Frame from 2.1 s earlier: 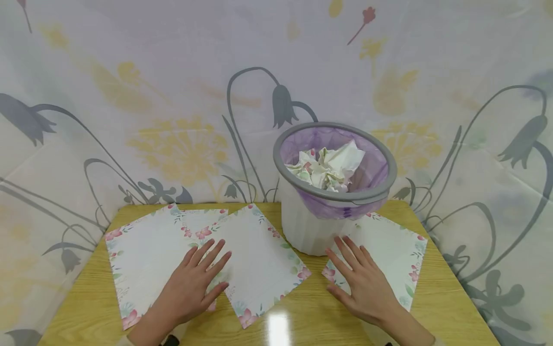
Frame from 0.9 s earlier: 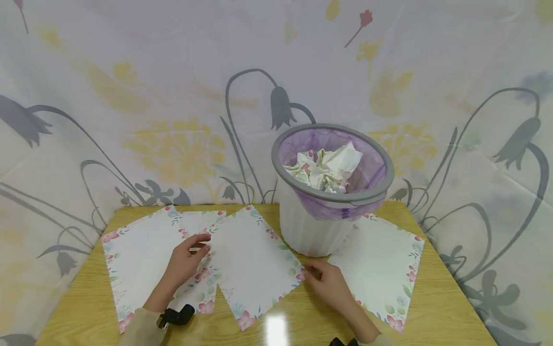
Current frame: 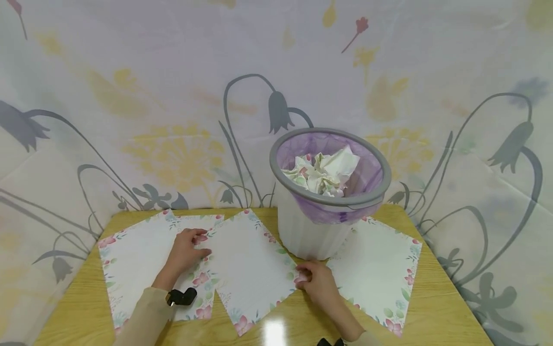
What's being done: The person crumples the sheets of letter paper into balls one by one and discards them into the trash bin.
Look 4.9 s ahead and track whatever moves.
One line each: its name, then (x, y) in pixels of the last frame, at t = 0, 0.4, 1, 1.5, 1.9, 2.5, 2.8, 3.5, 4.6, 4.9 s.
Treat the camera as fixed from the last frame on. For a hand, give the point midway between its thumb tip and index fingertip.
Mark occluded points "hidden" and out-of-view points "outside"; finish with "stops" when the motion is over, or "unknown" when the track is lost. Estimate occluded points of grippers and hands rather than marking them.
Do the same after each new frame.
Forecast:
left hand: (212, 240) (212, 240) (217, 238) (235, 241) (244, 240) (258, 258) (262, 263) (268, 274) (243, 254) (248, 253)
right hand: (298, 276) (298, 274) (295, 266) (290, 263) (288, 260) (280, 255) (276, 251) (272, 247) (272, 249) (271, 253)

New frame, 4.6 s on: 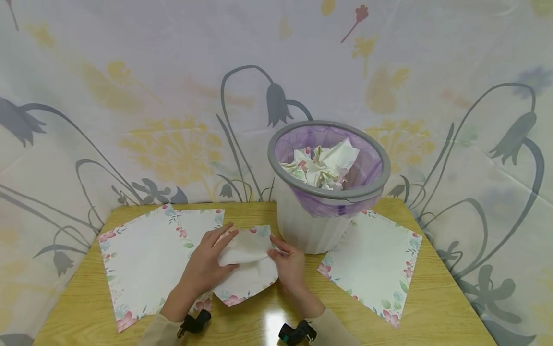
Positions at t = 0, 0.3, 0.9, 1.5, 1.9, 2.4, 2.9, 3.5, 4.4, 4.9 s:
floral-bordered white letter paper: (247, 262) (250, 264) (252, 269) (251, 269) (254, 269) (255, 267) (253, 268) (248, 269) (247, 262) (246, 251)
left hand: (242, 248) (247, 247) (251, 254) (249, 253) (257, 256) (253, 251) (255, 249) (248, 250) (251, 249) (252, 243)
right hand: (271, 243) (270, 247) (274, 250) (271, 248) (276, 242) (277, 242) (275, 242) (275, 238) (258, 252) (255, 251)

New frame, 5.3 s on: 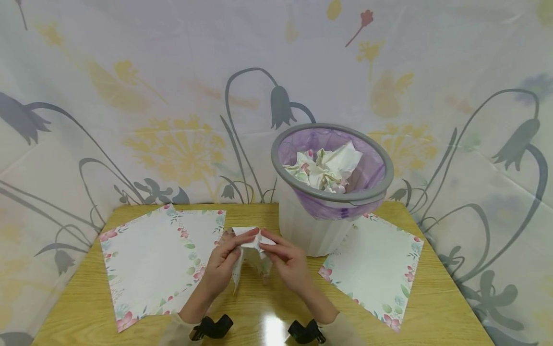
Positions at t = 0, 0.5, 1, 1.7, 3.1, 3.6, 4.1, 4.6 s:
floral-bordered white letter paper: (250, 250) (254, 253) (253, 254) (260, 256) (259, 261) (261, 258) (267, 256) (266, 259)
left hand: (250, 240) (251, 244) (247, 244) (256, 247) (258, 253) (262, 252) (264, 256) (257, 251)

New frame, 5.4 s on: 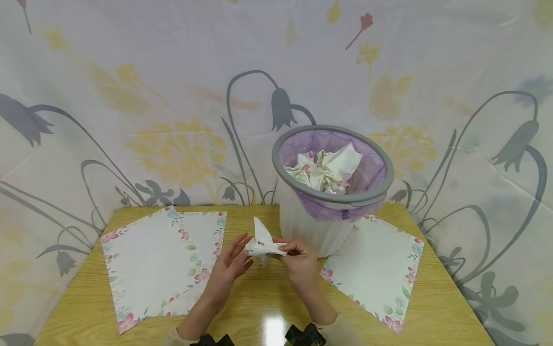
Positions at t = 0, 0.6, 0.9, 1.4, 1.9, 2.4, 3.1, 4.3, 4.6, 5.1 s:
floral-bordered white letter paper: (263, 244) (258, 248) (258, 249) (256, 251) (260, 255) (259, 256) (260, 254) (263, 252) stops
left hand: (250, 240) (257, 243) (256, 243) (260, 255) (258, 255) (256, 255) (255, 252) (256, 246) (261, 249) (258, 251)
right hand: (277, 252) (272, 258) (271, 260) (269, 264) (270, 262) (271, 245) (269, 252) (275, 253) (278, 247) (284, 248)

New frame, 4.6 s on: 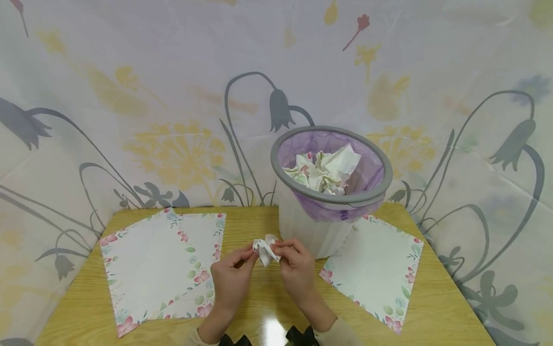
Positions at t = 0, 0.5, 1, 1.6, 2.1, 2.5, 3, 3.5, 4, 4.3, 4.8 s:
floral-bordered white letter paper: (265, 251) (266, 253) (265, 260) (262, 260) (260, 258) (259, 259) (256, 258) (256, 256) (247, 253) (242, 251) (232, 241)
left hand: (260, 250) (257, 252) (267, 258) (265, 260) (257, 255) (259, 255) (258, 254) (256, 253) (247, 249) (242, 248) (231, 239)
right hand: (278, 248) (283, 249) (279, 253) (273, 253) (268, 258) (269, 259) (266, 257) (275, 251) (343, 230) (386, 205) (392, 170)

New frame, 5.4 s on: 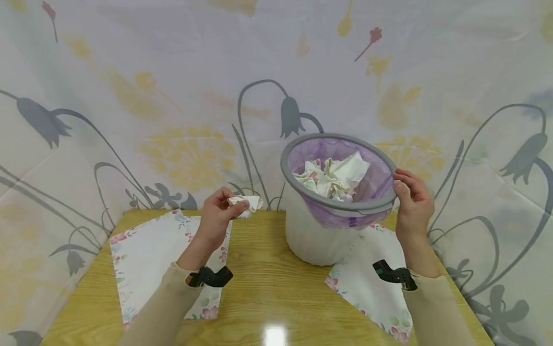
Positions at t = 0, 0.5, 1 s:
floral-bordered white letter paper: (246, 205) (267, 170) (298, 151)
left hand: (245, 204) (266, 168) (298, 149)

